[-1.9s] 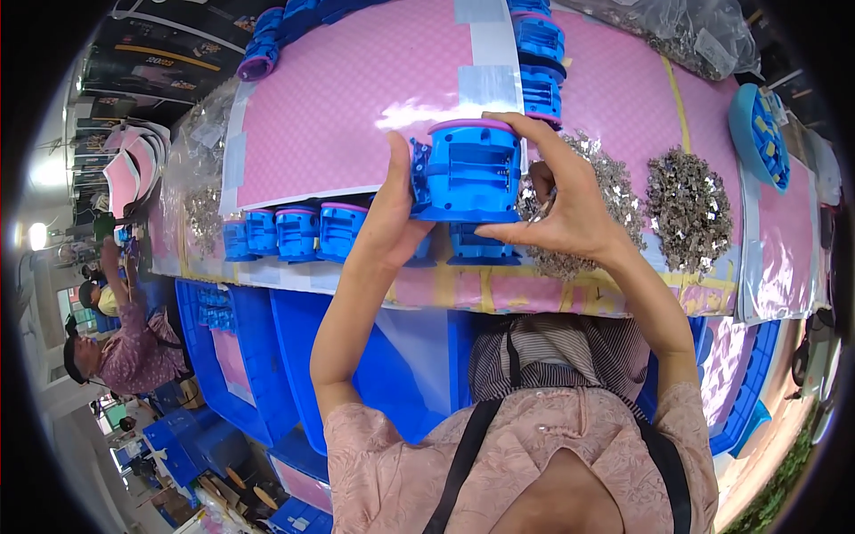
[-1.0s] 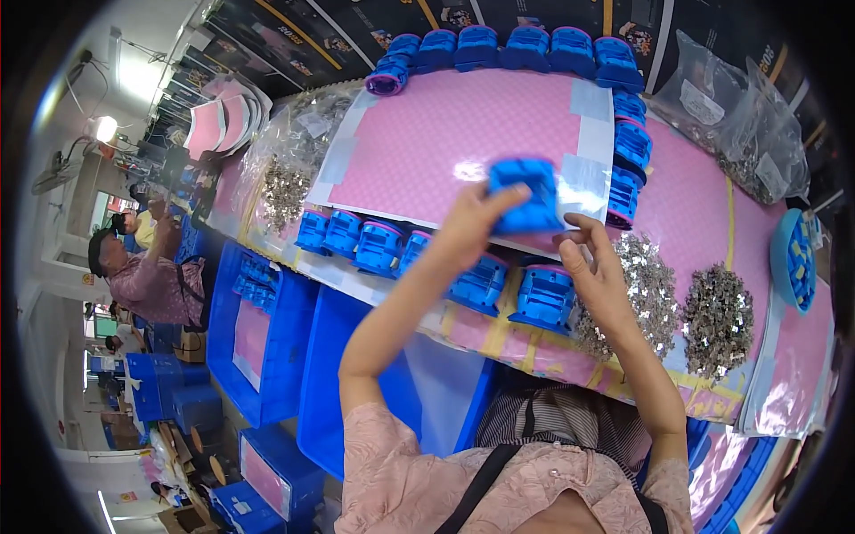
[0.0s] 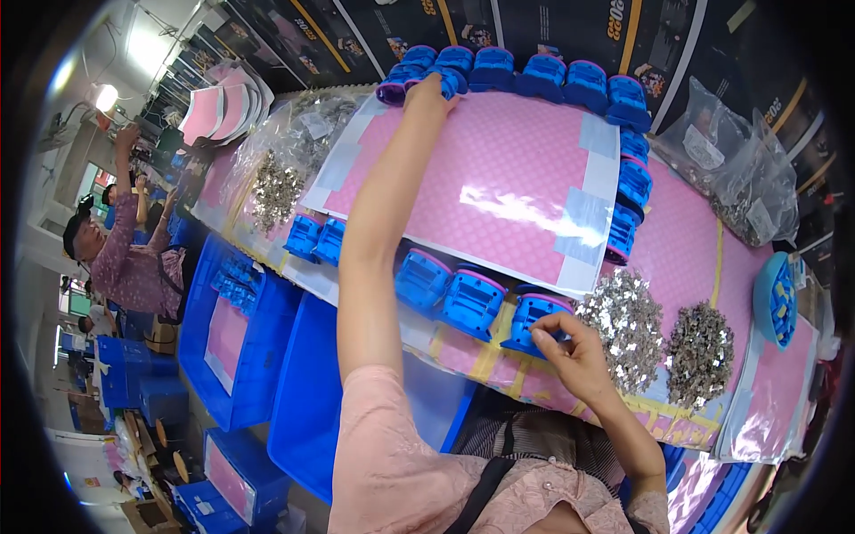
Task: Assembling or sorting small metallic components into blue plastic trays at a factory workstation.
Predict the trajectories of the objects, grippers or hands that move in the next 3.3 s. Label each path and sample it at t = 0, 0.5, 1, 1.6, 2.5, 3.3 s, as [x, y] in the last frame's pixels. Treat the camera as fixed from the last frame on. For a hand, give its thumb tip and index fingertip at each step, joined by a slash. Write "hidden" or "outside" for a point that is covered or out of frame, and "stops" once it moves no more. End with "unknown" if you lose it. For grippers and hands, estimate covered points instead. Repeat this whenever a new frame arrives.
blue plastic housing with pink rim: [442, 83] [420, 81] hidden hidden hidden [421, 85]
blue plastic housing with pink rim: hidden hidden hidden hidden [708, 396] [702, 417]
thin metal pick tool: hidden hidden hidden [673, 504] hidden [744, 427]
left hand: [438, 75]/[435, 78] [430, 95]/[390, 91] [488, 130]/[471, 105] [619, 328]/[611, 313] [678, 402]/[677, 400] [696, 404]/[691, 390]
right hand: [538, 337]/[536, 332] [542, 347]/[539, 345] [648, 384]/[652, 378] [665, 499]/[656, 505] [648, 421]/[661, 415] [730, 412]/[721, 409]

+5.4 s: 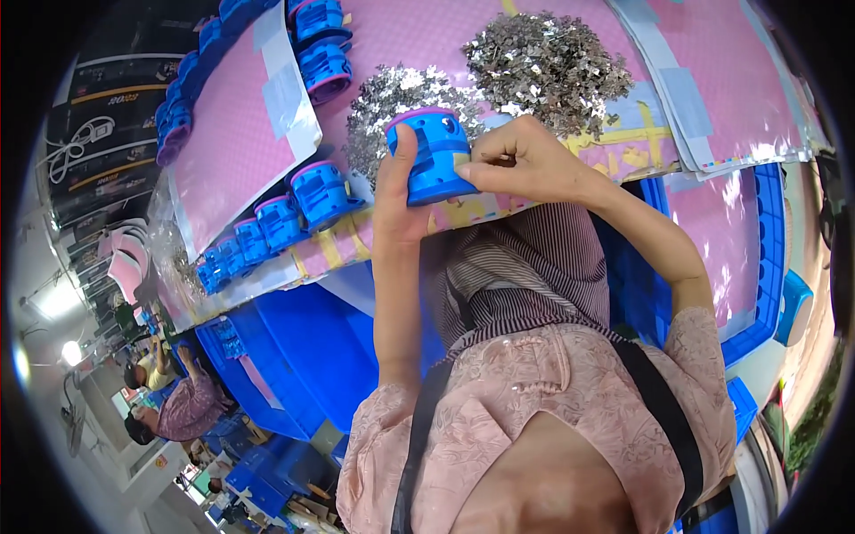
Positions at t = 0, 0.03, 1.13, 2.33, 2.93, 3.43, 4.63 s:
blue plastic housing with pink rim: [434, 156] [433, 157] [421, 163] [454, 166] [389, 200] [388, 183] [404, 181]
thin metal pick tool: [500, 159] [498, 161] hidden hidden [417, 114] [447, 84] [452, 96]
left hand: [396, 129]/[438, 127] [395, 130]/[440, 129] [423, 141]/[381, 144] [345, 182]/[425, 164] [320, 226]/[400, 154] [341, 185]/[387, 137] [379, 172]/[392, 144]
right hand: [466, 173]/[495, 184] [465, 174]/[494, 186] [467, 155]/[458, 142] [466, 223]/[443, 97] [413, 114]/[409, 104] [409, 121]/[410, 114] [413, 142]/[417, 133]

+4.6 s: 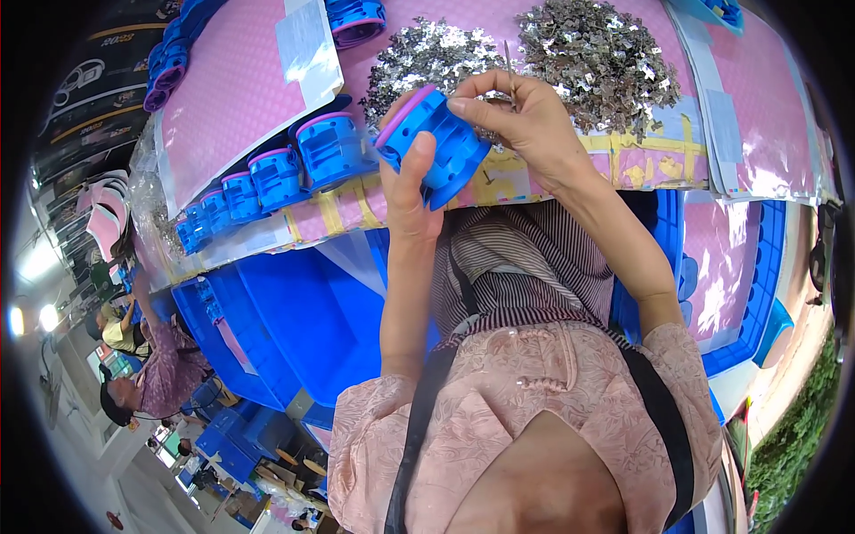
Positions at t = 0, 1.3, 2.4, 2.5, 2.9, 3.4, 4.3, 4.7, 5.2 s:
blue plastic housing with pink rim: [434, 147] [458, 151] [456, 164] [480, 158] [456, 94] [441, 114] [345, 195] [201, 63] [213, 21]
thin metal pick tool: [509, 64] [531, 72] hidden hidden [489, 42] hidden hidden hidden hidden
left hand: [410, 133]/[422, 104] [438, 137]/[459, 106] [467, 177]/[447, 126] [457, 184]/[463, 106] [264, 354]/[271, 348] [368, 475]/[381, 494] [356, 194]/[349, 131] [200, 59]/[212, 47] [217, 6]/[220, 51]
right hand: [456, 106]/[458, 97] [526, 77]/[537, 69] [492, 148]/[493, 109] [518, 140]/[509, 114] [483, 78]/[467, 65] [459, 87]/[451, 99] [368, 174]/[369, 152] [389, 116]/[394, 128] [421, 149]/[423, 159]

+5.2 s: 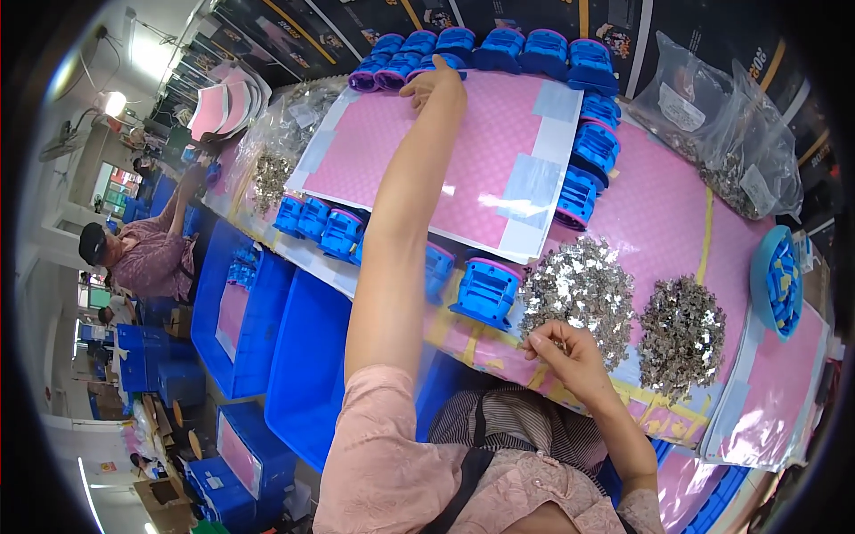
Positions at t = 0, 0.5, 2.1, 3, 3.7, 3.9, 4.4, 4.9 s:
blue plastic housing with pink rim: [434, 69] [407, 56] [416, 63] stops
blue plastic housing with pink rim: hidden hidden [654, 333] [525, 353] [528, 354] [527, 356] [521, 356] [504, 366]
left hand: [442, 56]/[413, 96] [388, 56]/[352, 94] [594, 413]/[596, 368] [504, 351]/[538, 322] [509, 350]/[541, 331] [505, 352]/[542, 338] [484, 342]/[534, 330] [456, 350]/[509, 333]
right hand: [535, 340]/[528, 345] [555, 366]/[551, 365] [661, 361]/[677, 322] [569, 342]/[565, 307] [564, 338]/[562, 307] [561, 339]/[560, 307] [557, 338]/[555, 308] [545, 345]/[540, 315]

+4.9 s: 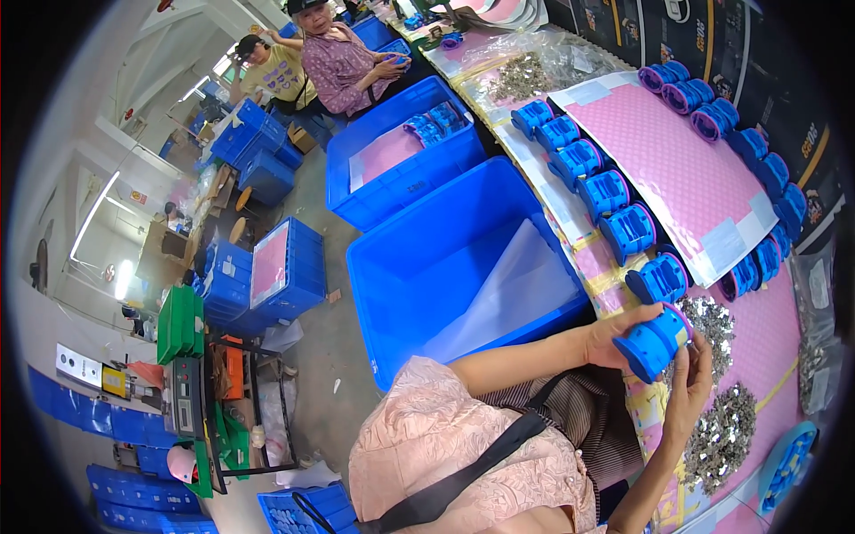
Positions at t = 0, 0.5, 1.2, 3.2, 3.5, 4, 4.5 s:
blue plastic housing with pink rim: [655, 342] [553, 248] [633, 374] [680, 377] [674, 367] [682, 346] [666, 369]
thin metal pick tool: hidden hidden hidden [681, 431] [672, 420] [672, 399] hidden
left hand: [654, 297]/[676, 321] [519, 211]/[580, 242] [648, 326]/[658, 350] [690, 342]/[690, 359] [688, 338]/[688, 349] [695, 340]/[690, 314] [676, 318]/[680, 334]
right hand: [686, 349]/[694, 330] [671, 331]/[670, 311] [696, 354]/[686, 361] [672, 413]/[670, 424] [667, 398]/[664, 415] [683, 380]/[689, 374] [661, 397]/[720, 373]

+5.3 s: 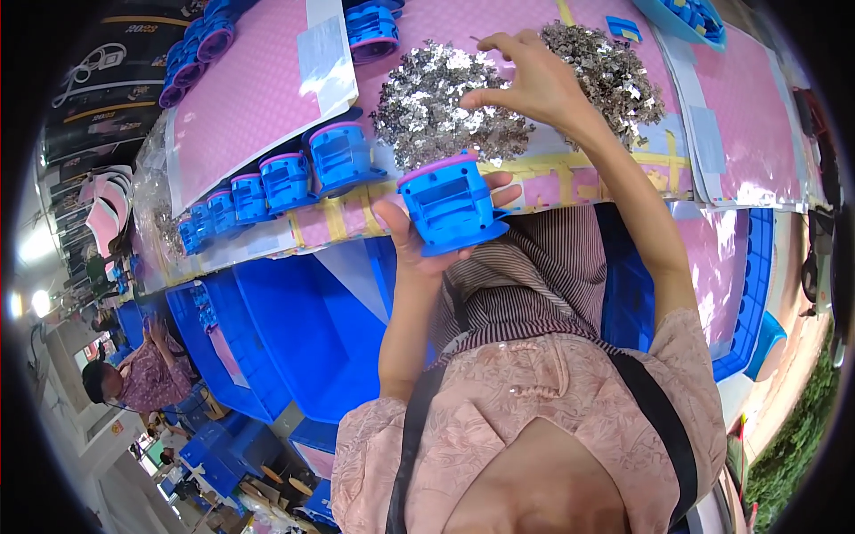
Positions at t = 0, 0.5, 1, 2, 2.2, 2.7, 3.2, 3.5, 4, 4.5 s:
blue plastic housing with pink rim: [450, 204] [431, 174] [425, 168] [434, 167] [441, 161] [464, 157] [498, 167] [502, 171] [487, 177] [477, 175]
thin metal pick tool: hidden [505, 58] hidden hidden [465, 162] [681, 90] [668, 91] [649, 113] [583, 184] [565, 174]
left hand: [366, 205]/[475, 153] [395, 163]/[448, 131] [396, 153]/[431, 125] [451, 155]/[417, 131] [455, 155]/[420, 129] [443, 142]/[471, 123] [488, 151]/[512, 128] [494, 158]/[513, 133] [492, 176]/[481, 136] [484, 181]/[467, 128]
right hand: [478, 81]/[490, 54] [475, 80]/[476, 75] [458, 119]/[453, 109] [465, 136]/[469, 123] [468, 145]/[467, 135] [665, 85]/[668, 79] [664, 93]/[662, 86] [658, 95]/[656, 91] [537, 170]/[534, 154] [523, 167]/[517, 134]

